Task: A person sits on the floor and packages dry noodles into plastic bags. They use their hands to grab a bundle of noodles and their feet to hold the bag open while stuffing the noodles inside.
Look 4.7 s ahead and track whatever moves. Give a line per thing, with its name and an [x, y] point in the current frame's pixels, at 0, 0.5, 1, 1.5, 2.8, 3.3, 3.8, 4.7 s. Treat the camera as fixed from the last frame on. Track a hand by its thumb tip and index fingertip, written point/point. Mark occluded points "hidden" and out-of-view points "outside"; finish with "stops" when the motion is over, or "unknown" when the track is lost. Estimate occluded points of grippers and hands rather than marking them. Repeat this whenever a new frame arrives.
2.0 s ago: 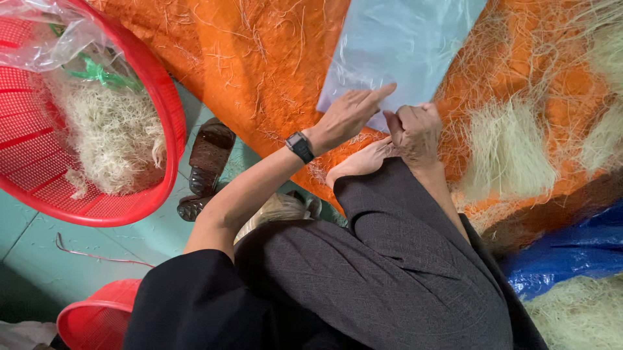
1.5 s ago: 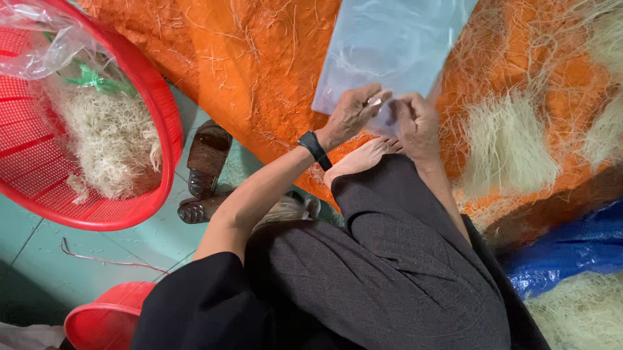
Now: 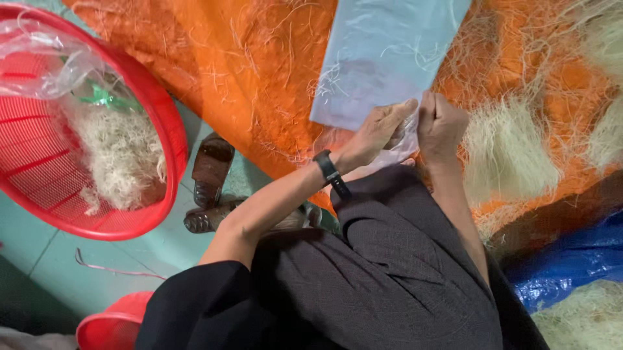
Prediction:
clear plastic bag: [380, 148] [385, 161] [381, 158] [380, 164] [385, 168] [374, 169] [376, 175] [358, 168]
left hand: [412, 103]/[409, 132] [401, 114]/[406, 112] [399, 131]/[406, 125] [392, 145]/[392, 142] [384, 132]/[405, 137] [385, 150]/[380, 149] [370, 170]/[371, 165] [375, 131]/[365, 137]
right hand: [423, 99]/[425, 119] [406, 128]/[405, 128] [403, 125]/[412, 130] [403, 127]/[410, 139] [396, 137]/[402, 128] [403, 132]/[399, 138] [394, 133]/[397, 134] [380, 146]/[386, 149]

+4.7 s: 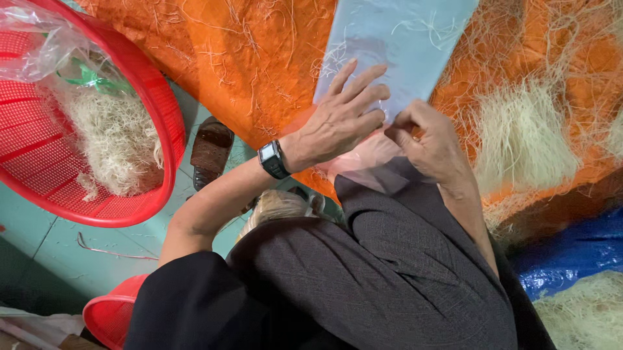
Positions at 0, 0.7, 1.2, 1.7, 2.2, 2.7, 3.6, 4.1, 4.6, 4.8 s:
clear plastic bag: [365, 157] [388, 173] [480, 115] outside [469, 6] [421, 7] [415, 1] [396, 12] outside outside
left hand: [384, 118]/[373, 125] [388, 127]/[361, 129] [448, 82]/[439, 104] [483, 80]/[461, 67] [451, 77]/[462, 63] [460, 71]/[458, 78] [445, 59]/[443, 48] [492, 19]/[499, 7] outside [498, 6]/[508, 0]
right hand: [389, 134]/[395, 137] [412, 140]/[434, 152] [491, 128]/[506, 140] [502, 105]/[509, 113] [475, 92]/[475, 90] [440, 89]/[440, 88] [439, 80]/[438, 80] [484, 24]/[492, 26] [474, 40]/[479, 43] [496, 11]/[477, 18]

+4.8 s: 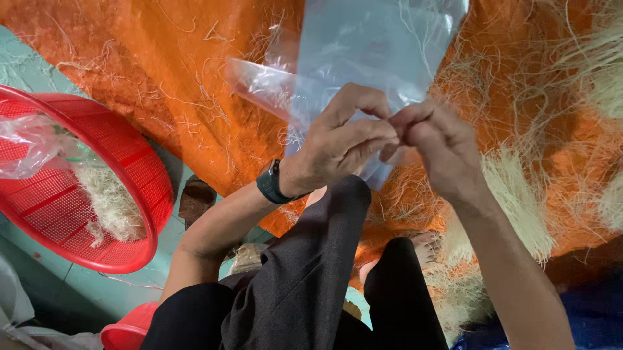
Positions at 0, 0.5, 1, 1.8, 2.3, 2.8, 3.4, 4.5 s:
clear plastic bag: [326, 92] [356, 79] [351, 84] [338, 133] [357, 173] [352, 166] [384, 124] [387, 139]
left hand: [391, 143]/[400, 138] [393, 158]/[397, 149] [389, 170]/[397, 161] [390, 174]/[390, 156] [377, 172]/[377, 169] [365, 165]/[372, 171] [378, 133]/[379, 152] [373, 163]/[381, 157]
right hand: [407, 130]/[392, 132] [383, 160]/[378, 156] [403, 153]/[394, 150] [382, 164]/[387, 166] [389, 175]/[398, 180] [402, 184]/[401, 183] [374, 150]/[376, 156] [431, 156]/[442, 155]

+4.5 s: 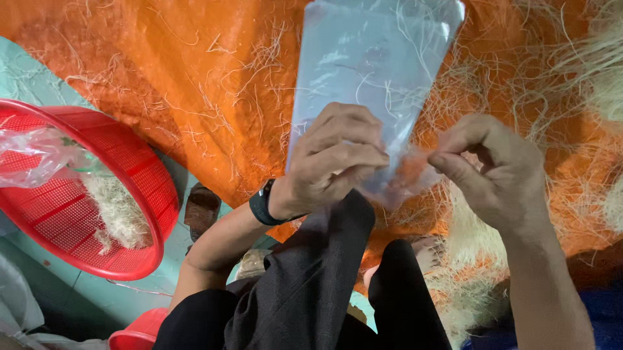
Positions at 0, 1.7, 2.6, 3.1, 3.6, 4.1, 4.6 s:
clear plastic bag: [389, 146] [392, 112] [366, 88] [368, 95] [361, 103] [365, 102] [357, 101]
bundle of dry noodles: [487, 214] [487, 214] [487, 214] [487, 214] [503, 214] [478, 219] [457, 211]
left hand: [376, 171]/[385, 165] [347, 170]/[347, 175] [348, 130]/[368, 124] [325, 157]/[333, 137] [320, 154]/[327, 128] [325, 150]/[332, 134] [331, 137]/[327, 130]
right hand: [433, 162]/[444, 161] [457, 156]/[459, 151] [406, 138]/[413, 140] [379, 190]/[394, 173] [439, 212]/[531, 184] [424, 213]/[492, 182] [432, 212]/[468, 202]

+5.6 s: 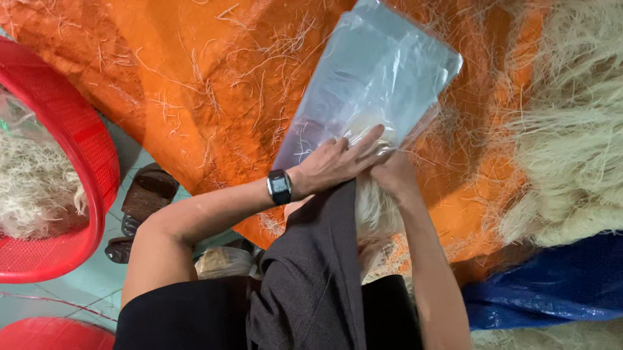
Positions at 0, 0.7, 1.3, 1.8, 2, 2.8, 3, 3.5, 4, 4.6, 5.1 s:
clear plastic bag: [380, 92] [363, 99] [350, 117] [355, 111] [358, 110] [342, 89] [351, 88] [362, 96] [368, 106] [440, 204] [424, 231]
bundle of dry noodles: [372, 175] [342, 132] [338, 156] [348, 135] [350, 127] [343, 90] [351, 90] [361, 98] [368, 106] [443, 205] [426, 232]
left hand: [353, 155]/[384, 152] [325, 164]/[318, 160] [316, 176]/[311, 176] [327, 174]/[320, 170] [323, 175]/[316, 172] [322, 155]/[322, 153] [341, 149]/[344, 150] [320, 143]/[315, 143] [327, 165]/[324, 150] [424, 205]/[440, 169] [430, 216]/[447, 200]
right hand: [369, 180]/[369, 173] [333, 120]/[368, 109] [368, 195]/[373, 183] [346, 180]/[358, 191] [353, 184]/[347, 162] [314, 156]/[328, 147] [316, 158]/[329, 149] [320, 159]/[322, 152] [330, 185]/[331, 184] [458, 210]/[494, 177] [436, 230]/[454, 210]

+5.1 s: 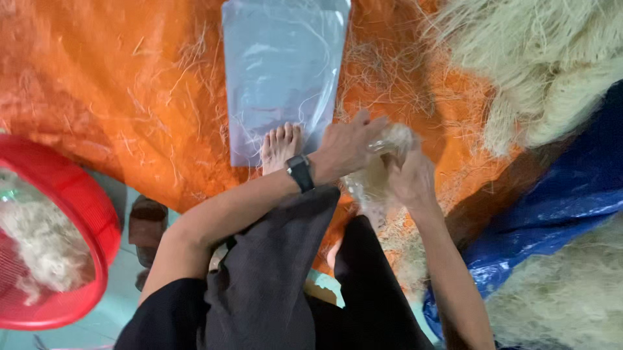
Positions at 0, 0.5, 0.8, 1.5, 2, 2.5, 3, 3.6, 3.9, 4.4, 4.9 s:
clear plastic bag: [380, 170] [375, 184] [365, 170] [407, 154] [425, 142] [412, 142] [406, 131] [368, 149] [335, 152] [320, 153] [311, 144]
bundle of dry noodles: [380, 170] [375, 184] [365, 172] [407, 157] [426, 144] [413, 143] [407, 129] [370, 147] [335, 150] [321, 153] [313, 145]
left hand: [375, 153]/[385, 131] [380, 167]/[390, 143] [364, 152]/[384, 130] [391, 122]/[400, 124] [401, 156]/[405, 158] [380, 159]/[389, 161] [383, 160]/[381, 140] [368, 167]/[361, 167] [327, 167]/[328, 170] [300, 173]/[294, 174] [301, 158]/[301, 161]
right hand: [394, 166]/[404, 139] [396, 163]/[402, 156] [384, 160]/[387, 138] [436, 167]/[442, 162] [460, 170]/[473, 152] [399, 188]/[402, 178] [400, 182]/[409, 172] [374, 187]/[379, 183] [340, 190]/[337, 184] [334, 186]/[329, 187] [336, 184]/[339, 198]

